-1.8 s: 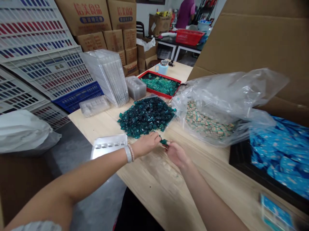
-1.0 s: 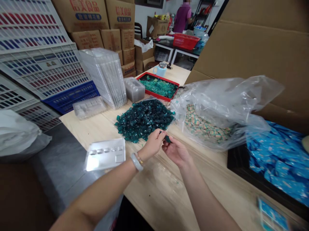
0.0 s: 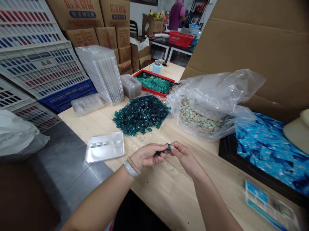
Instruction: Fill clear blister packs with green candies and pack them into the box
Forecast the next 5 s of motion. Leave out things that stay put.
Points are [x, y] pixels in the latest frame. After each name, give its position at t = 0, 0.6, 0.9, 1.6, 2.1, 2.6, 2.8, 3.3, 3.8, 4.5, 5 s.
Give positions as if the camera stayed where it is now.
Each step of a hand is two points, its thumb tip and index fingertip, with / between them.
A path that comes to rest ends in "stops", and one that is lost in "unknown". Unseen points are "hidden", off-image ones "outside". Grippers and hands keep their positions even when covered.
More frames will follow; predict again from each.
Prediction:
green square candy: [168, 148] [160, 151] [154, 156] [158, 155] [159, 158] [161, 160] [161, 161] [170, 143] [173, 159] [156, 156] [156, 156]
green square candy: hidden hidden hidden hidden hidden hidden hidden hidden [167, 165] [164, 161] [160, 159]
left hand: [169, 147]/[169, 149] [158, 151]/[157, 156] unknown
right hand: [169, 146]/[170, 150] [158, 155]/[155, 150] [155, 160]/[151, 154] [158, 158]/[156, 154] [153, 158]/[148, 157] [161, 164]/[163, 162] [165, 166]/[165, 160] [171, 150]/[175, 151] [178, 160]/[180, 164] [164, 164]/[161, 161] [159, 161]/[160, 158]

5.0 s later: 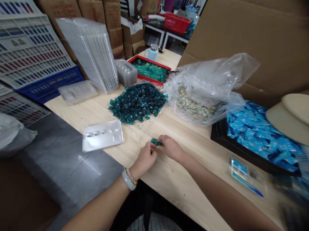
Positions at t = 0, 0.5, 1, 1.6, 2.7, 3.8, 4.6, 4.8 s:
green square candy: hidden hidden hidden [144, 124] [168, 136] [165, 150] stops
green square candy: hidden hidden hidden hidden hidden hidden [152, 110] [155, 116]
left hand: [154, 151]/[157, 148] [161, 148]/[163, 149] [160, 143]/[162, 146] [141, 122]/[141, 118] unknown
right hand: [158, 145]/[159, 143] [177, 151]/[174, 150] [177, 159]/[174, 161] [145, 121]/[143, 118] [175, 143]/[173, 141] [160, 112]/[156, 109] [154, 107]/[154, 107] [157, 111]/[157, 112]

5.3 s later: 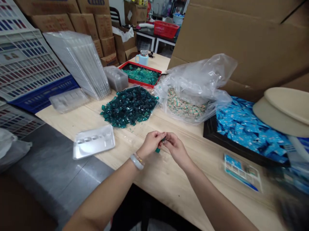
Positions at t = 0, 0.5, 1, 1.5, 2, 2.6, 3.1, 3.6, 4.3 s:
green square candy: [157, 150] [157, 150] [157, 150] [157, 150] [157, 150] [157, 150] [220, 162] [224, 165] hidden
green square candy: [154, 149] [154, 149] [154, 149] [154, 149] [154, 149] [154, 149] [224, 164] [222, 167] hidden
green square candy: [159, 152] [159, 152] [159, 152] [159, 152] [159, 152] [159, 152] [231, 168] [228, 171] hidden
green square candy: [164, 139] [165, 150] [164, 155] [164, 155] [164, 155] [164, 155] [235, 170] hidden hidden
clear blister tray: [153, 154] [153, 154] [153, 154] [153, 154] [159, 159] [170, 173] [285, 188] outside hidden
blister pack with blue sachet and pen: [242, 171] [242, 171] [242, 171] [242, 171] [242, 171] [242, 171] [242, 171] [283, 184] hidden
left hand: [167, 134]/[165, 140] [167, 144]/[167, 153] [145, 127]/[143, 131] [144, 116]/[145, 118] [160, 153]/[163, 147] [161, 175]/[160, 177] [241, 163]/[237, 153] unknown
right hand: [163, 140]/[163, 139] [167, 155]/[165, 152] [162, 155]/[163, 150] [150, 122]/[148, 118] [170, 155]/[169, 156] [180, 186]/[183, 166] [295, 192]/[281, 187] outside/[293, 191] unknown

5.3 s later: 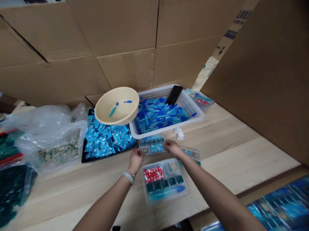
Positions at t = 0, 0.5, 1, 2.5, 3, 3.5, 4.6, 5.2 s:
stack of filled blister packs with blue sachets: [153, 146] [155, 146] [163, 142] [193, 158] [189, 157] hidden [187, 163] [197, 162]
filled blister pack with red sachet: [165, 180] [165, 180] [165, 180] [165, 180] [165, 180] [165, 180] [169, 185] [172, 188]
left hand: [145, 153]/[143, 152] [147, 152]/[146, 148] [149, 153]/[148, 152] [189, 153]/[186, 149] unknown
right hand: [163, 145]/[166, 148] [167, 145]/[169, 146] [183, 144]/[182, 143] [205, 156]/[202, 154] [199, 157]/[200, 157] unknown

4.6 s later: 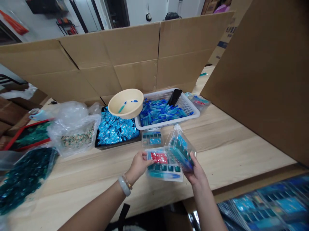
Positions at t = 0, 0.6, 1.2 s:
stack of filled blister packs with blue sachets: [181, 149] [188, 147] [169, 156]
filled blister pack with red sachet: [164, 165] [165, 162] [129, 159]
left hand: [153, 161]/[148, 156] [153, 154]/[151, 146] [122, 157]/[121, 155]
right hand: [188, 152]/[185, 151] [197, 149]/[193, 147] [177, 151]/[176, 149]

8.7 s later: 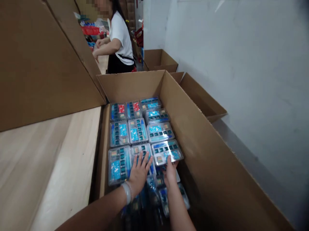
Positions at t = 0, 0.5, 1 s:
stack of filled blister packs with blue sachets: [167, 153] [166, 155] [166, 160]
left hand: [149, 176]/[154, 157] [146, 179]/[152, 156] [143, 207]/[141, 185]
right hand: [170, 156]/[175, 155] [164, 164]/[176, 158] [155, 166]/[160, 155]

